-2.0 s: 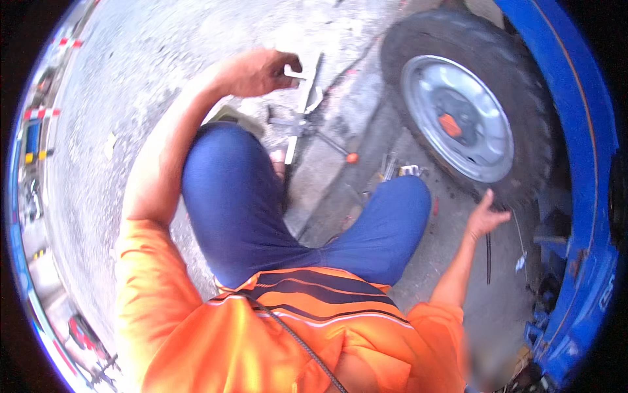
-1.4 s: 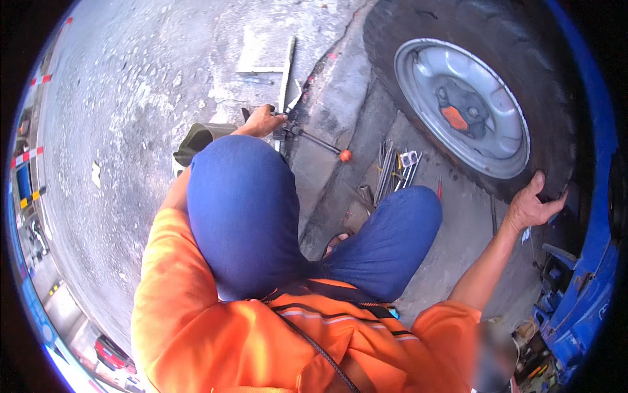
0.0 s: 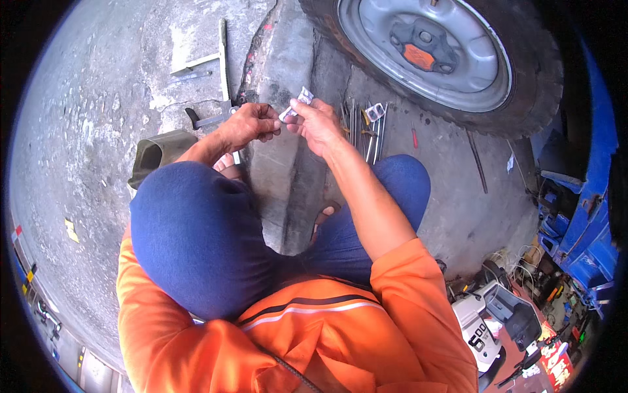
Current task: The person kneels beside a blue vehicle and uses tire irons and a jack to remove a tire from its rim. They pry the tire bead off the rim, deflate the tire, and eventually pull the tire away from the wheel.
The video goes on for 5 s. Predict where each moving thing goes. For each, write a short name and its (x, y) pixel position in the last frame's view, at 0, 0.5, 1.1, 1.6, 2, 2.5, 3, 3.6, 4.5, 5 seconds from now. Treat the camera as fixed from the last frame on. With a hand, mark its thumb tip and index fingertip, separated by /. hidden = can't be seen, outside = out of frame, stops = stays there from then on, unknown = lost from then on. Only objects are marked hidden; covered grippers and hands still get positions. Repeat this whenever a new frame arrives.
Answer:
ratchet bead breaker tool with orange knob: (227, 106) (227, 106) (231, 118) (269, 106) (357, 179) (476, 260) (522, 289) (570, 232) (570, 205) (552, 199)
small crumpled glue tube: (296, 105) (324, 107) (349, 116) (367, 123) stops
left hand: (282, 125)/(281, 126) (287, 104)/(287, 100) (233, 93)/(219, 93) (268, 87)/(253, 96) (317, 154)/(304, 152) (407, 213)/(401, 195) (465, 279)/(446, 285) (502, 223)/(480, 220) (495, 188)/(477, 189) (483, 195)/(470, 190)
right hand: (296, 101)/(296, 104) (331, 96)/(328, 103) (331, 111)/(347, 101) (331, 135)/(337, 130) (385, 242)/(384, 243) (419, 300)/(417, 293) (451, 327)/(449, 320) (513, 269)/(515, 258) (522, 216)/(524, 209) (495, 234)/(494, 222)

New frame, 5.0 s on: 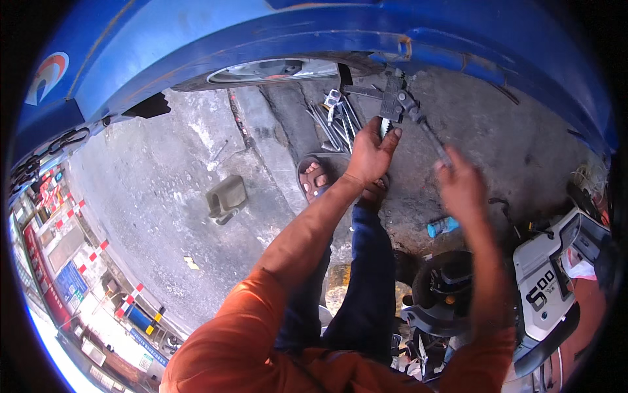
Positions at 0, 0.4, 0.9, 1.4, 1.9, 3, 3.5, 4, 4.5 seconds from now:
ratchet bead breaker tool with orange knob: (394, 101) (397, 91) (395, 98) (415, 79) (422, 70) (420, 68) (407, 62) (411, 64) (408, 46)
left hand: (396, 129)/(388, 130) (403, 133)/(394, 132) (397, 140)/(388, 140) (406, 136)/(398, 135) (412, 135)/(402, 134) (417, 128)/(416, 141) (403, 116)/(409, 136) (410, 120)/(412, 138) (410, 114)/(412, 133)
right hand: (442, 161)/(447, 146) (464, 41)/(472, 34) (496, 146)/(508, 135) (512, 101)/(510, 94) (492, 25)/(486, 19) (526, 69)/(521, 64) (498, 119)/(497, 111) (528, 77)/(524, 73) outside

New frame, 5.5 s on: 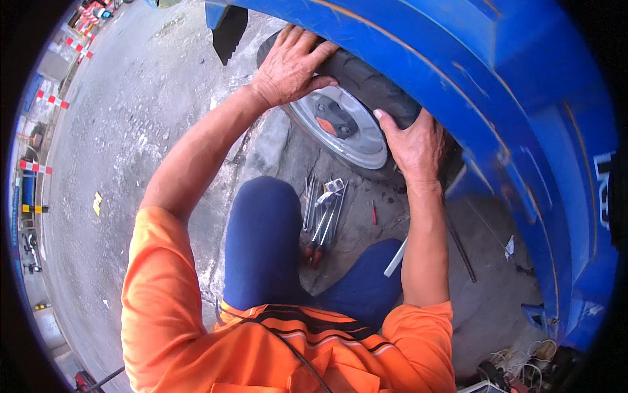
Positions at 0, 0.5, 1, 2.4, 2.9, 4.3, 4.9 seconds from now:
wheel with black tire and silver rim: (335, 118) (342, 124) (340, 125) (373, 133) (387, 137) (345, 121) (349, 124)
left hand: (333, 81)/(342, 38) (344, 82)/(354, 47) (292, 72)/(282, 33) (334, 154)/(327, 156) (328, 147)/(324, 147) (280, 80)/(268, 53) (288, 78)/(270, 47)
right hand: (379, 118)/(425, 92) (386, 113)/(431, 92) (409, 150)/(453, 130) (361, 172)/(368, 182) (368, 171)/(382, 173) (306, 57)/(296, 21) (309, 58)/(305, 36)

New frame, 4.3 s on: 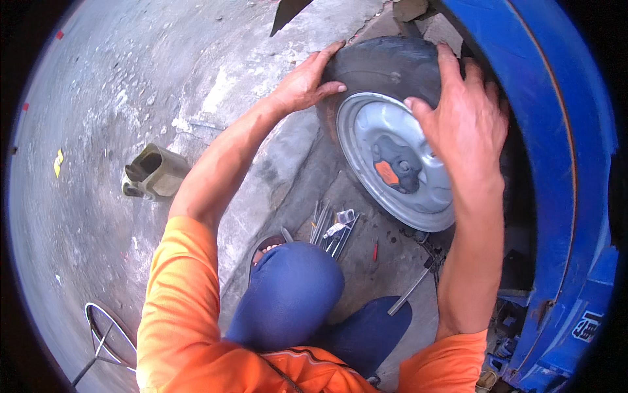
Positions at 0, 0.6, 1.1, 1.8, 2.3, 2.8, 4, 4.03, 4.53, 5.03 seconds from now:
ratchet bead breaker tool with orange knob: (433, 262) (433, 262) (433, 262) (428, 246) (414, 267) (415, 271) (434, 321) (432, 327) (414, 333) (414, 333)
left hand: (341, 86)/(338, 45) (351, 87)/(342, 37) (393, 259)/(383, 244) (407, 287)/(399, 285) (412, 281)/(404, 288) (411, 289)/(401, 292) (437, 336)/(427, 329) (435, 338)/(425, 331) (444, 188)/(502, 160) (465, 176)/(497, 168)
right hand: (427, 98)/(448, 50) (422, 95)/(439, 72) (424, 298)/(429, 297) (444, 255)/(448, 246) (407, 317)/(407, 319) (416, 326)/(417, 328) (417, 360)/(417, 362) (414, 363)/(413, 364) (352, 360)/(352, 361) (455, 216)/(491, 198)

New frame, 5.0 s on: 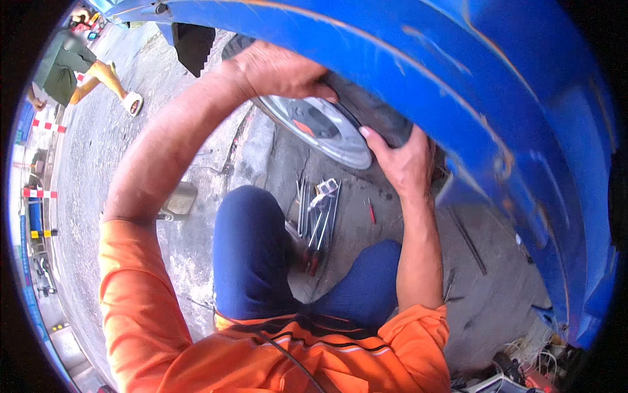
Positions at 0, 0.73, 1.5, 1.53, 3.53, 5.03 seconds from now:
tire iron with red and black handle: (321, 239) (321, 239) (321, 239) (321, 239) (321, 239) (404, 196)
left hand: (329, 89)/(355, 60) (297, 83)/(302, 39) (398, 152)/(420, 142) (401, 159)/(423, 151) unknown
right hand: (365, 134)/(409, 97) (366, 132)/(424, 96) (391, 176)/(430, 165) (388, 178)/(427, 166) (348, 211)/(372, 204) (415, 257)/(419, 222)

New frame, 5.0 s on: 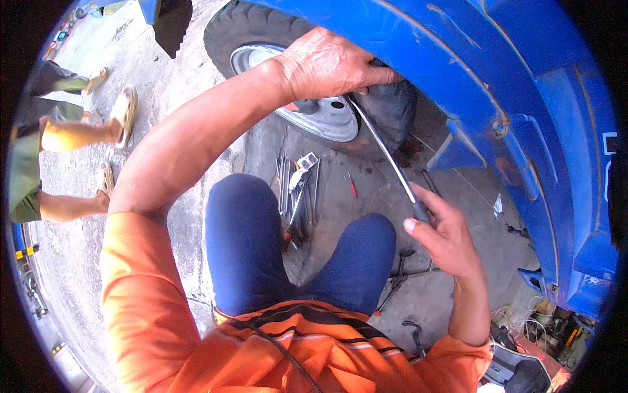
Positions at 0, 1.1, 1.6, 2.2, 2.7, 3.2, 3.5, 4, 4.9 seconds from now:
tire iron with red and black handle: (392, 165) (316, 155) (322, 155) (314, 160) (251, 101) (201, 81) (212, 96) (236, 111) (253, 113)
left hand: (363, 80)/(404, 76) (236, 70)/(206, 46) (234, 70)/(213, 48) (310, 179)/(300, 185) (268, 109)/(257, 113) (201, 89)/(192, 101) (205, 109)/(204, 105) (230, 140)/(226, 129) (261, 125)/(253, 120)
right hand: (409, 224)/(409, 190) (330, 240)/(343, 218) (290, 234)/(310, 226) (250, 210)/(273, 198) (379, 145)/(425, 133) (369, 95)/(416, 73) (374, 102)/(420, 81) (367, 101)/(410, 82) (291, 219)/(305, 220)

